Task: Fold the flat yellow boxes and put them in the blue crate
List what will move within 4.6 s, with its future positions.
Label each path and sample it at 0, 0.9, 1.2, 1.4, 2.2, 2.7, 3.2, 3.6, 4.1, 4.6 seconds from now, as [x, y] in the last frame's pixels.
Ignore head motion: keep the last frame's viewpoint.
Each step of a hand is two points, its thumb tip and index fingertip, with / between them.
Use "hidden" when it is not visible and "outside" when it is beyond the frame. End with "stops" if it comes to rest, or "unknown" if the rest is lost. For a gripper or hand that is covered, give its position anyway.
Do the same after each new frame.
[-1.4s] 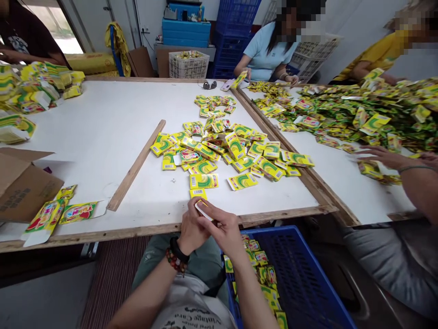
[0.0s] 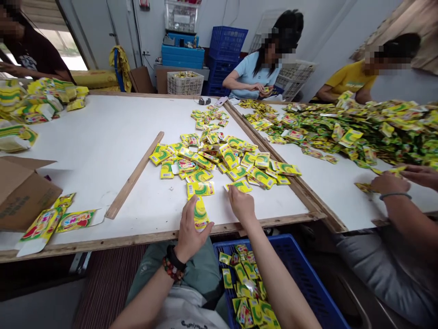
yellow box: [240, 186] [204, 221] [204, 220] [204, 219] [262, 284] hidden hidden hidden hidden hidden
yellow box: [201, 189] [201, 189] [201, 189] [201, 189] [201, 189] [197, 189] [209, 208] [203, 220] [206, 221] [202, 221]
left hand: [210, 220]/[199, 199] [211, 226]/[199, 207] [215, 227]/[203, 205] [213, 226]/[204, 207] [216, 229]/[209, 209] [195, 210]/[197, 195] [207, 215]/[208, 192] [211, 225]/[199, 202] [212, 230]/[203, 207] [209, 232]/[206, 208]
right hand: [229, 191]/[228, 188] [205, 212]/[200, 204] [205, 218]/[202, 207] [201, 220]/[198, 208] [233, 226]/[234, 214] [211, 194]/[198, 182] [214, 197]/[217, 209] [208, 215]/[201, 213] [206, 213]/[203, 204] [206, 228]/[199, 212]

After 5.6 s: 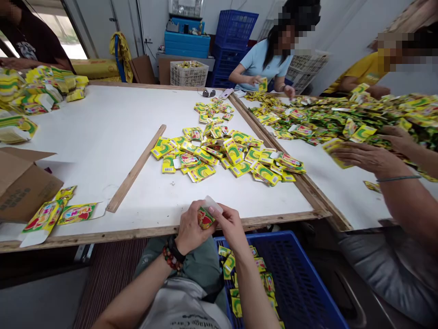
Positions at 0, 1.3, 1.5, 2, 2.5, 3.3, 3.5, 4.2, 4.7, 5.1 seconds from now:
yellow box: hidden [294, 185] [294, 185] [292, 188] [242, 201] [212, 216] [210, 216] hidden hidden hidden
yellow box: [201, 172] [201, 172] [201, 172] [201, 172] [201, 172] [201, 172] [201, 172] [201, 172] [202, 206] [203, 215]
left hand: [212, 221]/[205, 203] [221, 238]/[213, 207] [216, 226]/[214, 209] [219, 220]/[217, 200] [225, 225]/[225, 198] [218, 226]/[212, 204] [217, 224]/[209, 202] [201, 213]/[208, 211] [208, 212]/[194, 188] [211, 220]/[201, 200]
right hand: [208, 207]/[201, 208] [242, 228]/[241, 220] [285, 206]/[291, 190] [268, 191]/[269, 175] [249, 202]/[248, 190] [214, 210]/[211, 200] [209, 211]/[206, 199] [208, 195]/[210, 180] [207, 196]/[198, 203] [201, 216]/[196, 204]

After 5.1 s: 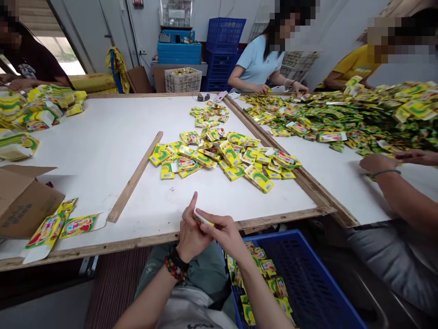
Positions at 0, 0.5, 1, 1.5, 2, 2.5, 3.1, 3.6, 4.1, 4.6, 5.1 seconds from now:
yellow box: [204, 219] [205, 219] [206, 219] [219, 238] hidden hidden hidden hidden hidden hidden hidden
yellow box: [184, 164] [184, 164] [184, 164] [184, 164] [202, 193] [205, 216] [201, 225] [203, 227] hidden hidden hidden
yellow box: hidden hidden hidden hidden hidden [315, 173] [315, 173] [315, 173] [322, 168] [295, 155] [210, 200]
left hand: [212, 224]/[200, 204] [213, 224]/[203, 206] [211, 228]/[207, 212] [211, 224]/[211, 205] [197, 194]/[202, 184] [210, 225]/[198, 203] [214, 232]/[201, 204] [217, 240]/[209, 210] [208, 225]/[211, 220] [211, 223]/[214, 218] [209, 227]/[205, 201]
right hand: [200, 221]/[196, 209] [203, 209]/[199, 201] [202, 224]/[193, 210] [226, 226]/[219, 214] [225, 221]/[226, 203] [216, 214]/[201, 211] [203, 222]/[199, 211] [212, 235]/[203, 219] [319, 171]/[330, 165] [275, 165]/[302, 147] [211, 223]/[198, 213]

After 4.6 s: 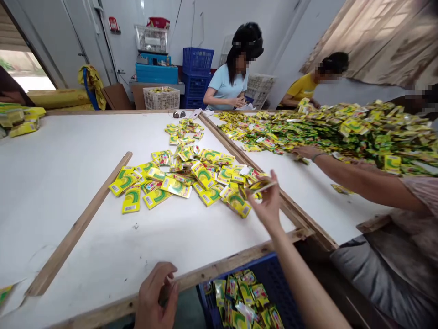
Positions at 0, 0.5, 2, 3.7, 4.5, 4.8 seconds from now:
yellow box: [260, 185] outside outside hidden hidden hidden
yellow box: [131, 200] [131, 200] [131, 200] [152, 265] [164, 285] [168, 290]
left hand: [174, 279]/[179, 272] [171, 288]/[164, 251] [175, 292]/[165, 265] [146, 277]/[161, 248] [173, 298]/[161, 278] [176, 304]/[161, 271]
right hand: [245, 190]/[268, 170] [167, 290]/[156, 267] [160, 285]/[158, 266] [158, 273]/[161, 247] [172, 279]/[169, 257] [167, 287]/[167, 259]

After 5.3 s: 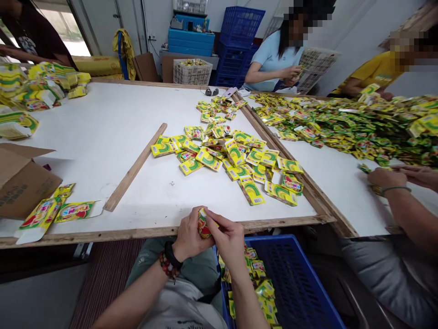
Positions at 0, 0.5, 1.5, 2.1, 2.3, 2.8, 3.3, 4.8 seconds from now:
yellow box: [204, 224] [228, 250] hidden hidden hidden hidden hidden hidden
yellow box: [190, 165] [190, 165] [203, 213] [202, 220] [199, 219] hidden hidden hidden
yellow box: [209, 159] [209, 159] [209, 159] [209, 159] [209, 159] [209, 159] [224, 198] [200, 213]
left hand: [213, 234]/[207, 210] [218, 226]/[216, 201] [207, 219]/[195, 197] [208, 226]/[203, 207] [208, 224]/[201, 207] [210, 197]/[211, 190] [212, 204]/[215, 199] [210, 228]/[205, 211]
right hand: [207, 217]/[204, 209] [231, 239]/[227, 231] [206, 208]/[202, 214] [204, 213]/[202, 203] [200, 215]/[197, 203] [257, 245]/[254, 238] [232, 216]/[232, 200] [198, 224]/[196, 205]

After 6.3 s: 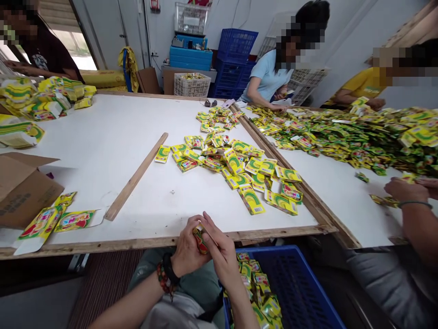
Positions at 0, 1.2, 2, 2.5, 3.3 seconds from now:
yellow box: [162, 154] [164, 152] [181, 229] [183, 221] [200, 231]
left hand: [211, 245]/[202, 224] [172, 161]/[171, 155] [182, 226]/[180, 207] [200, 229]/[184, 205] [211, 240]/[205, 221]
right hand: [201, 236]/[198, 219] [240, 256]/[235, 242] [189, 242]/[191, 212] [196, 241]/[195, 223] [205, 227]/[201, 216]

